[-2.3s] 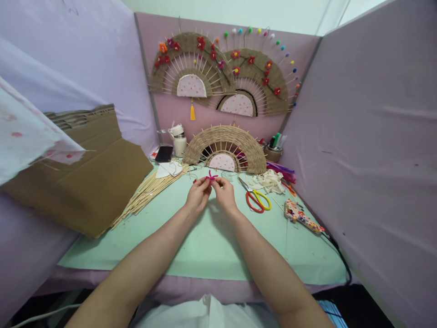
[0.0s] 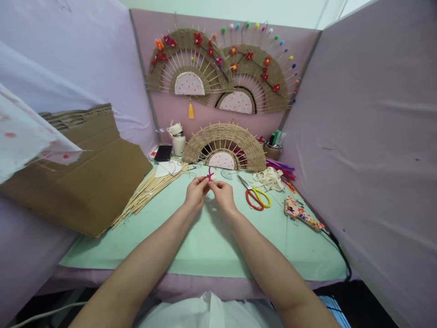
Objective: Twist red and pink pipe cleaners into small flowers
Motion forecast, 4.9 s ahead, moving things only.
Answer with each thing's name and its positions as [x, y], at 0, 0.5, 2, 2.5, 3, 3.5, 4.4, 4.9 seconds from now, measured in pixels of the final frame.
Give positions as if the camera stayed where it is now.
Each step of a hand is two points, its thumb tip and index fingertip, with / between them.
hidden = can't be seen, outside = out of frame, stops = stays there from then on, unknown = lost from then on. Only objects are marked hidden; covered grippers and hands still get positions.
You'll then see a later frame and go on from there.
pink pipe cleaner flower: [209, 177] [207, 176] [208, 179] [208, 178] [209, 179] [209, 179] [213, 183] [211, 192]
left hand: [210, 178]/[207, 178] [209, 175]/[205, 175] [210, 183]/[206, 177] [210, 183]/[206, 177] [210, 183]/[205, 178] [211, 182]/[207, 178] [214, 186]/[211, 180] [214, 193]/[212, 191]
right hand: [209, 181]/[208, 187] [214, 179]/[215, 177] [218, 182]/[216, 184] [216, 182]/[217, 181] [213, 181]/[211, 180] [213, 182]/[210, 181] [216, 181]/[215, 184] [212, 193]/[212, 193]

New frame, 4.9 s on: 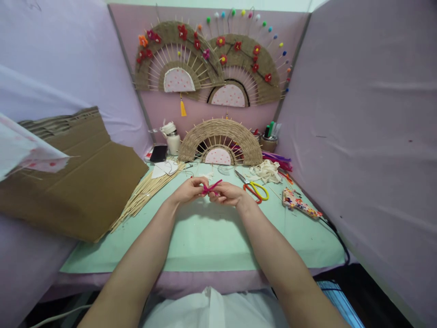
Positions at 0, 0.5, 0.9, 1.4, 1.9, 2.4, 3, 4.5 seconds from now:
pink pipe cleaner flower: [207, 190] [206, 189] [208, 184] [201, 176] [203, 178] [205, 181] [210, 187] [207, 183]
left hand: [210, 190]/[207, 189] [207, 190]/[207, 188] [210, 184]/[208, 182] [203, 182]/[200, 175] [205, 185]/[203, 176] [208, 185]/[207, 179] [211, 185]/[211, 183] [208, 181]/[206, 180]
right hand: [207, 190]/[208, 191] [207, 190]/[204, 191] [208, 185]/[210, 187] [212, 175]/[213, 173] [209, 179]/[205, 180] [211, 177]/[209, 179] [209, 181]/[211, 185] [209, 181]/[208, 186]

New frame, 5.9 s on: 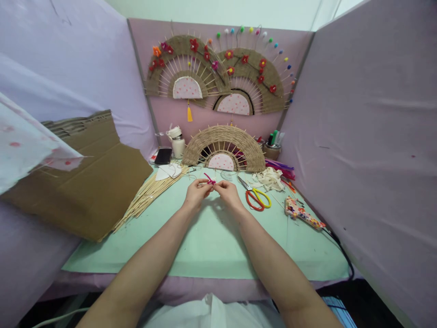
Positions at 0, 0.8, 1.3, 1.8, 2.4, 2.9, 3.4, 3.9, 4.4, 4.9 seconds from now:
left hand: [215, 184]/[210, 181] [216, 191]/[213, 189] [214, 189]/[209, 186] [216, 186]/[211, 184] [213, 187]/[214, 177] [215, 188]/[218, 182] [212, 183]/[212, 185] [214, 186]/[214, 190] [210, 183]/[211, 185] [212, 185]/[213, 185]
right hand: [213, 185]/[213, 189] [212, 191]/[216, 194] [215, 186]/[214, 187] [215, 183]/[214, 184] [217, 180]/[217, 182] [216, 182]/[216, 184] [214, 181]/[215, 180] [214, 183]/[212, 187] [216, 180]/[213, 181] [218, 179]/[215, 181]

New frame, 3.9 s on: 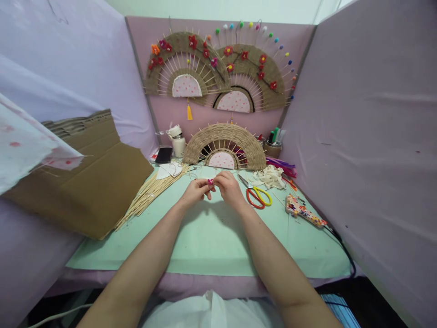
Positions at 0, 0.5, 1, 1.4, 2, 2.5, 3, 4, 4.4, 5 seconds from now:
left hand: [215, 184]/[214, 188] [210, 181]/[211, 183] [212, 183]/[214, 183] [210, 179]/[210, 179] [211, 180]/[212, 184] [210, 178]/[209, 180] [209, 180]/[211, 179] [210, 181]/[213, 180] [209, 181]/[213, 180] [211, 183]/[214, 184]
right hand: [214, 181]/[212, 185] [216, 178]/[213, 179] [218, 177]/[216, 179] [217, 178]/[216, 178] [214, 180]/[211, 181] [215, 179]/[213, 179] [213, 182]/[209, 180] [218, 178]/[216, 179] [217, 178]/[215, 176] [217, 180]/[216, 181]

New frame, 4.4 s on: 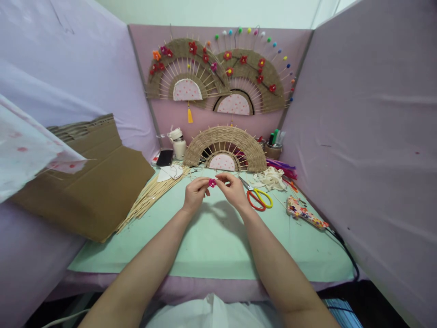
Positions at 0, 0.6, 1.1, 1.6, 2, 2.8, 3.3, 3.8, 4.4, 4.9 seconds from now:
pink pipe cleaner flower: [212, 183] [213, 184] [214, 187] [215, 188] [216, 194] [214, 197] [212, 187] [212, 186] stops
left hand: [209, 184]/[214, 182] [212, 185]/[215, 186] [217, 188]/[217, 191] [216, 189]/[216, 192] [217, 194]/[216, 199] [216, 198]/[214, 200] [212, 189]/[212, 192] [212, 187]/[214, 188] [213, 182]/[213, 184] [214, 184]/[214, 189]
right hand: [217, 180]/[216, 178] [217, 182]/[216, 183] [217, 183]/[214, 183] [218, 185]/[217, 187] [218, 188]/[215, 190] [216, 192]/[215, 195] [221, 180]/[217, 180] [216, 183]/[219, 181] [214, 182]/[213, 184] [215, 183]/[214, 187]

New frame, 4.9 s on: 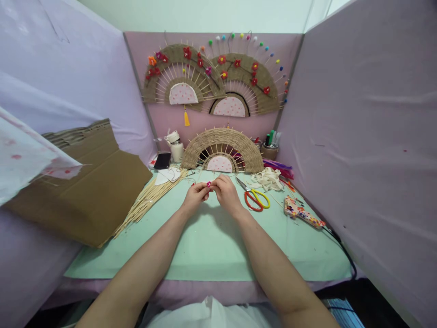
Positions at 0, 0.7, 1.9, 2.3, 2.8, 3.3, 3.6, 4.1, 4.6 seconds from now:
right hand: [212, 185]/[210, 189] [214, 181]/[213, 180] [218, 180]/[214, 178] [217, 180]/[214, 182] [213, 186]/[211, 188] [212, 186]/[211, 190] [212, 184]/[210, 182] [213, 187]/[212, 190] [221, 176]/[218, 177]

